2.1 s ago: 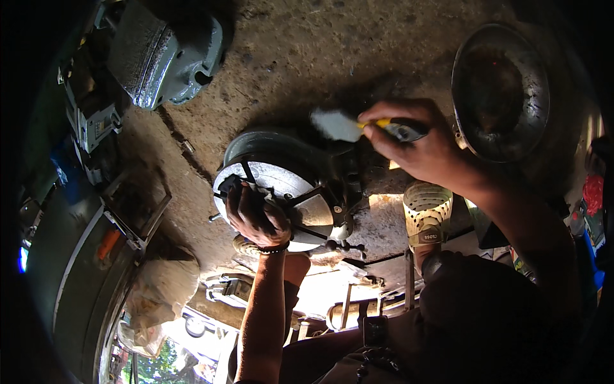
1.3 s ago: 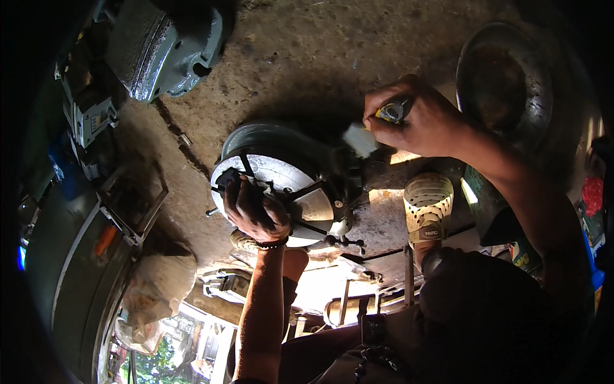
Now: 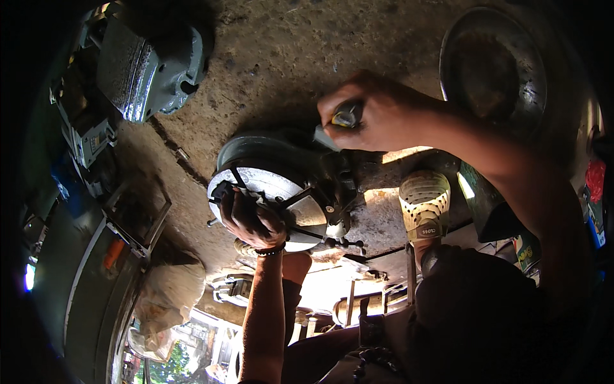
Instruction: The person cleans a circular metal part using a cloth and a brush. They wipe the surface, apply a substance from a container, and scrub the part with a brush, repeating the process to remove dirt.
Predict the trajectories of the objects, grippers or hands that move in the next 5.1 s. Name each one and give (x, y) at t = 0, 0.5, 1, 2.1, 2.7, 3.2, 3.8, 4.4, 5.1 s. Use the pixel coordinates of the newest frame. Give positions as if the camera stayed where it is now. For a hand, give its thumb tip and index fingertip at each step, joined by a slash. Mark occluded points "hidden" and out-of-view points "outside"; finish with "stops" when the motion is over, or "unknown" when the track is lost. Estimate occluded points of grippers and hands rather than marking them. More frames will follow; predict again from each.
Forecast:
paintbrush with yellow and black handle: (335, 125) (281, 116) (298, 118) (275, 110) (293, 113) (294, 117) (318, 109) (326, 103) (319, 96)
right hand: (331, 135)/(331, 129) (284, 129)/(278, 118) (297, 129)/(293, 121) (270, 121)/(268, 108) (286, 130)/(291, 117) (297, 133)/(287, 120) (317, 124)/(316, 112) (319, 97)/(324, 100) (318, 95)/(322, 92)

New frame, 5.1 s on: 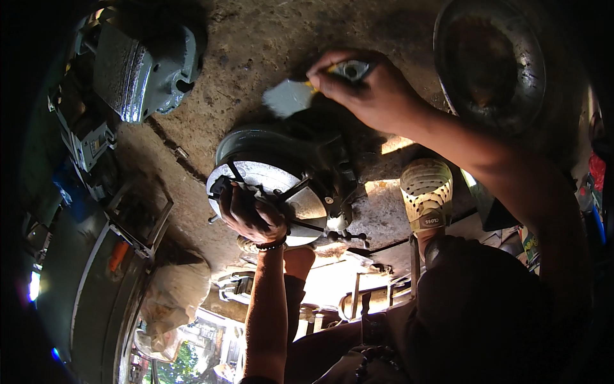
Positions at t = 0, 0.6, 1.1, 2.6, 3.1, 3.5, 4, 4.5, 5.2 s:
paintbrush with yellow and black handle: (312, 85) (360, 125) (380, 162) (378, 176) hidden hidden hidden hidden hidden
dark cloth with white patches: (230, 188) (231, 189) (230, 191) (232, 191) (240, 176) (239, 171) (238, 167) (235, 176) (261, 221)
left hand: (257, 198)/(244, 188) (258, 200)/(240, 184) (260, 199)/(240, 183) (261, 197)/(237, 181) (263, 174)/(235, 159) (285, 178)/(247, 156) (282, 189)/(263, 175) (280, 192)/(238, 171) (252, 210)/(230, 197)
right hand: (310, 84)/(315, 81) (351, 121)/(355, 119) (385, 165)/(382, 160) (376, 179)/(378, 174) unknown

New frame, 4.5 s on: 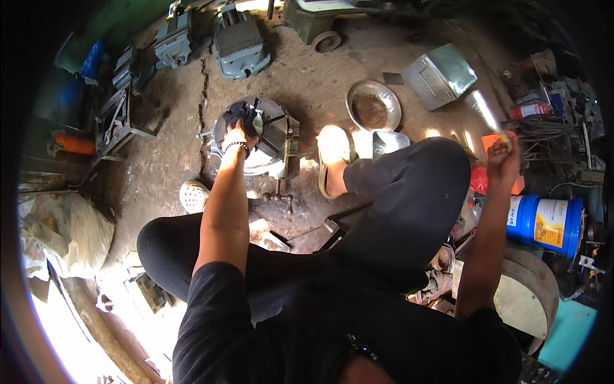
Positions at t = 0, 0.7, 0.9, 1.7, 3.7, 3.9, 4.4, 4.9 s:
dark cloth with white patches: (241, 117) (245, 135) (250, 121) (345, 97) (254, 90) (259, 90) (288, 85) (278, 92)
left hand: (255, 140)/(241, 119) (249, 123)/(238, 116) (251, 105)/(241, 102) (346, 92)/(333, 92) (251, 89)/(256, 91) (257, 89)/(262, 90) (288, 85)/(293, 86) (277, 87)/(282, 90)
right hand: (514, 138)/(505, 136) (416, 172)/(419, 173) (416, 125)/(416, 125) (349, 90)/(350, 92) (232, 107)/(231, 112) (238, 108)/(236, 114) (266, 97)/(263, 105) (255, 97)/(252, 102)

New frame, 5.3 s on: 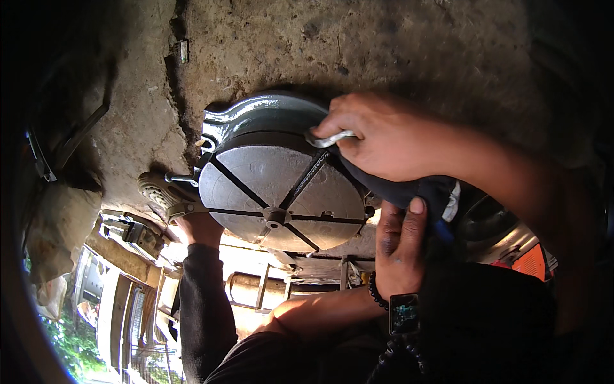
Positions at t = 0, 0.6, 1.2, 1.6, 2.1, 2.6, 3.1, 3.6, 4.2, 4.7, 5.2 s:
dark cloth with white patches: (408, 189) (436, 213) (404, 183) (417, 208) (418, 200) (432, 233) (421, 223) (414, 244) (397, 238) (400, 229) (406, 242)
left hand: (416, 197)/(415, 170) (447, 236)/(448, 207) (416, 196)/(416, 171) (425, 218)/(429, 198) (428, 209)/(430, 183) (431, 232)/(435, 210) (429, 227)/(429, 202) (411, 247)/(414, 225) (410, 250)/(415, 227) (406, 241)/(409, 213) (410, 251)/(417, 230)
right hand: (341, 145)/(323, 136) (399, 147)/(378, 137) (336, 133)/(317, 128) (364, 161)/(347, 152) (366, 137)/(343, 130) (380, 178)/(360, 172) (379, 160)/(363, 148) (374, 202)/(363, 192) (373, 185)/(353, 155) (352, 183)/(343, 162) (364, 194)/(349, 168)

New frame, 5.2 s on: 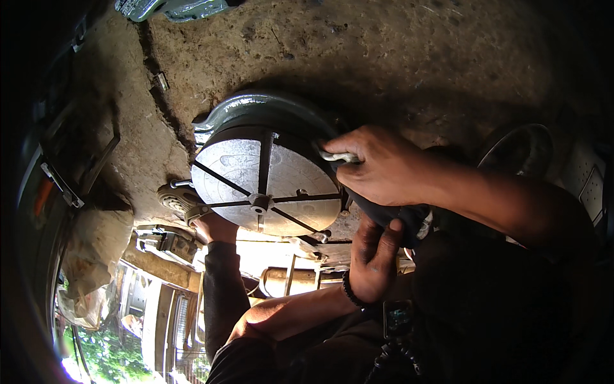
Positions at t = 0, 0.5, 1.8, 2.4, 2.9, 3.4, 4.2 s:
dark cloth with white patches: (389, 213) (378, 186) (391, 194) (393, 224) (395, 225) (404, 224) (412, 216)
left hand: (394, 223)/(401, 199) (380, 194)/(385, 170) (403, 204)/(404, 176) (400, 233)/(405, 211) (405, 235)/(410, 213) (410, 236)/(414, 216) (424, 237)/(428, 215)
right hand: (334, 168)/(320, 146) (322, 142)/(308, 124) (340, 145)/(324, 128) (348, 185)/(335, 162) (348, 190)/(341, 168) (357, 195)/(347, 185) (364, 177)/(357, 171)

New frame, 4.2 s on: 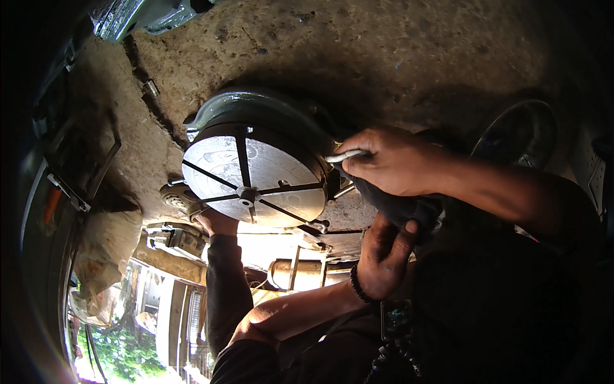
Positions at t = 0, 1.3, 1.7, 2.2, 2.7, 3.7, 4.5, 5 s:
dark cloth with white patches: (398, 204) (288, 230) (278, 211) (295, 205) (295, 197) (308, 194) (314, 201) (316, 215)
left hand: (411, 227)/(417, 202) (262, 147)/(269, 133) (273, 134)/(279, 128) (273, 148)/(272, 143) (278, 153)/(281, 142) (296, 156)/(290, 145) (303, 156)/(294, 147) (287, 196)/(293, 165)
right hand: (345, 165)/(341, 159) (313, 224)/(289, 205) (305, 200)/(285, 183) (313, 185)/(303, 152) (351, 208)/(342, 185) (359, 202)/(359, 185) (345, 203)/(353, 190) (351, 237)/(348, 219)

